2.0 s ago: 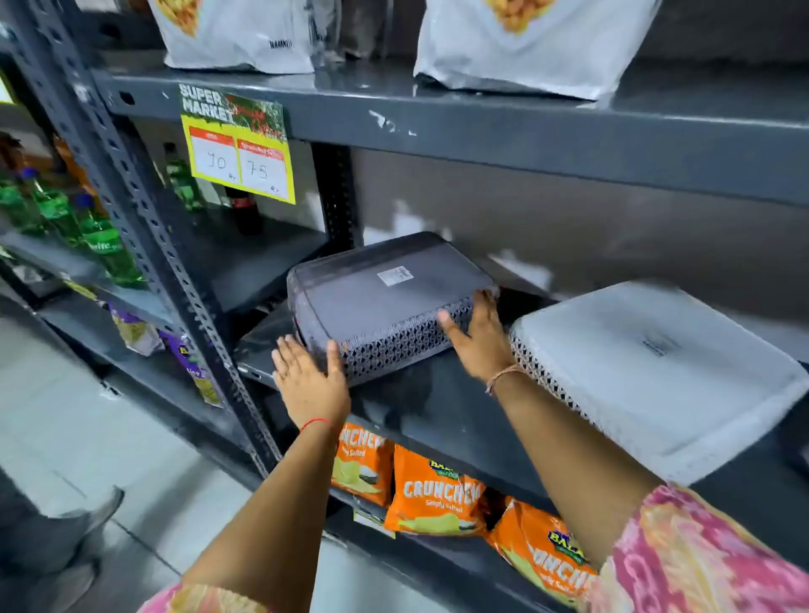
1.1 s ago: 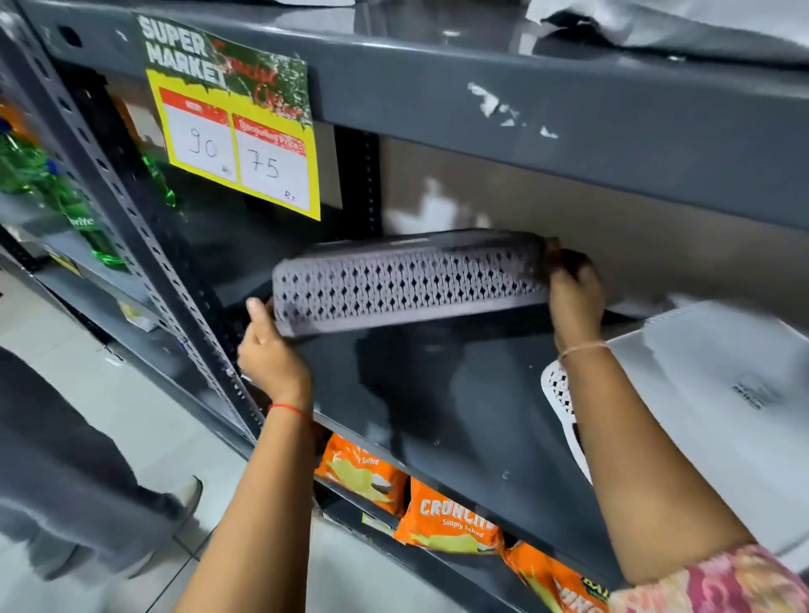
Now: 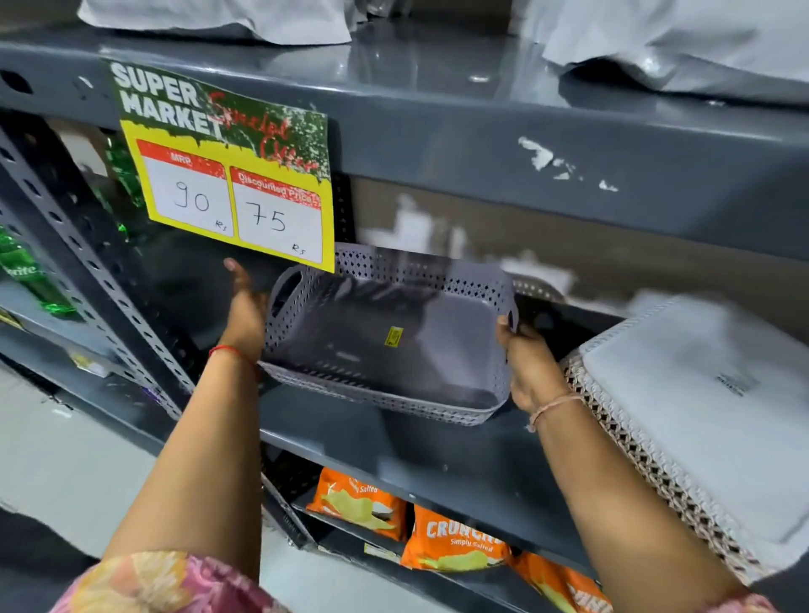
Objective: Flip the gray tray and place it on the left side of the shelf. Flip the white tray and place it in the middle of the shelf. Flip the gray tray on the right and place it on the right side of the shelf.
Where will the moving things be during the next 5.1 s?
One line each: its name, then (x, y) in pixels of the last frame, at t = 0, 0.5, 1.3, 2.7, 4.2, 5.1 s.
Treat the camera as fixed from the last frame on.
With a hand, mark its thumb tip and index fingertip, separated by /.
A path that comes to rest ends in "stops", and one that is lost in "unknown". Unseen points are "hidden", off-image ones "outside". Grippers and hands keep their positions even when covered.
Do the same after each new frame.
gray perforated plastic tray: (389, 334) (396, 337) (469, 363) stops
white perforated plastic tray: (708, 417) (708, 417) (698, 421) (740, 359) (696, 411) (696, 411)
left hand: (229, 258)/(303, 273) (295, 272)/(300, 281) (770, 520)/(613, 456) (555, 344)/(589, 331) outside outside
right hand: (492, 311)/(491, 315) (482, 343)/(516, 307) outside outside outside outside

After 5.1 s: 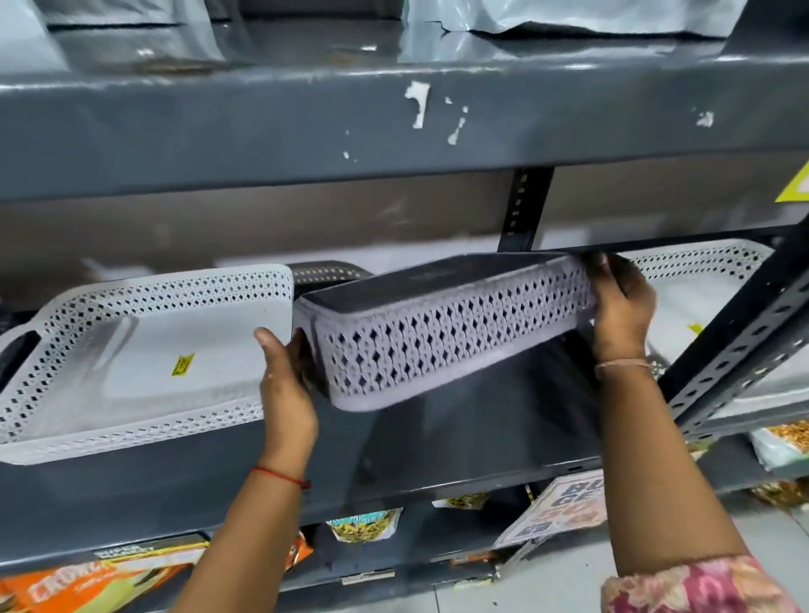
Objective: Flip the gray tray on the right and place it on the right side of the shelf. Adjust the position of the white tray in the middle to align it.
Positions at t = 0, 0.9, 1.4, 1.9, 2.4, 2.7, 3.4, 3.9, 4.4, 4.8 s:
white perforated plastic tray: (152, 363) (152, 363) (152, 363) (152, 363) (157, 359) (173, 357) (173, 358) (168, 360) (158, 370) (148, 400)
gray perforated plastic tray: (445, 322) (433, 289) (438, 326) (438, 328) (429, 330) (412, 333) (396, 333) (396, 337) (393, 362) (397, 394)
left hand: (261, 326)/(314, 314) (259, 296)/(312, 276) (288, 269)/(349, 270) (325, 277)/(320, 274) (97, 345)/(65, 335) outside outside outside outside outside
right hand: (593, 253)/(581, 257) (568, 268)/(582, 261) (541, 280)/(541, 276) (454, 286)/(487, 247) (278, 330)/(329, 299) (280, 349)/(322, 313) (288, 342)/(305, 340) (273, 358)/(306, 336) (277, 395)/(291, 400) (272, 432)/(272, 442)

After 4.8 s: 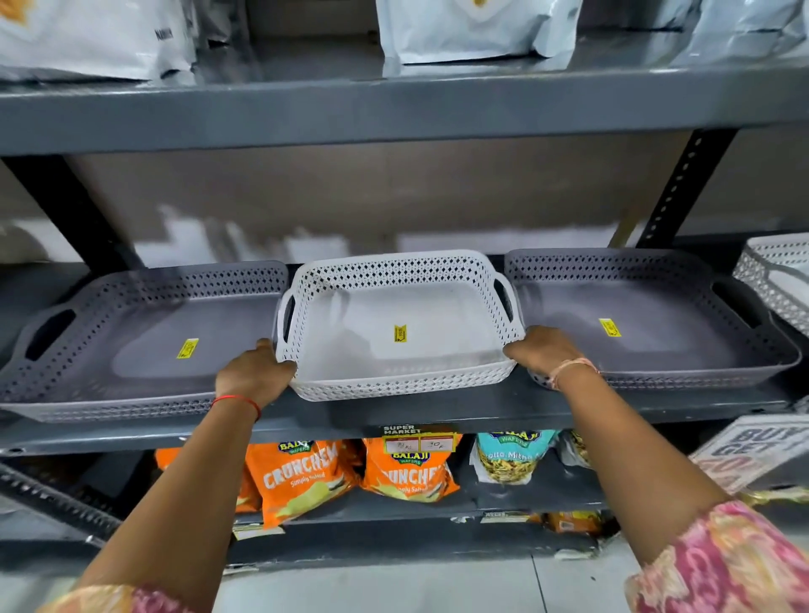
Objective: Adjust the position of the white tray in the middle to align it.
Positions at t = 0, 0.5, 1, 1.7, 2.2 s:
gray perforated plastic tray: (152, 344) (140, 351) stops
left hand: (286, 361)/(270, 352) (285, 370)/(267, 361) (287, 372)/(267, 364) (280, 370)/(264, 378) (283, 374)/(265, 378)
right hand: (513, 351)/(519, 357) (513, 368)/(524, 368) (509, 369)/(520, 364) (512, 371)/(520, 368) (514, 374)/(522, 378)

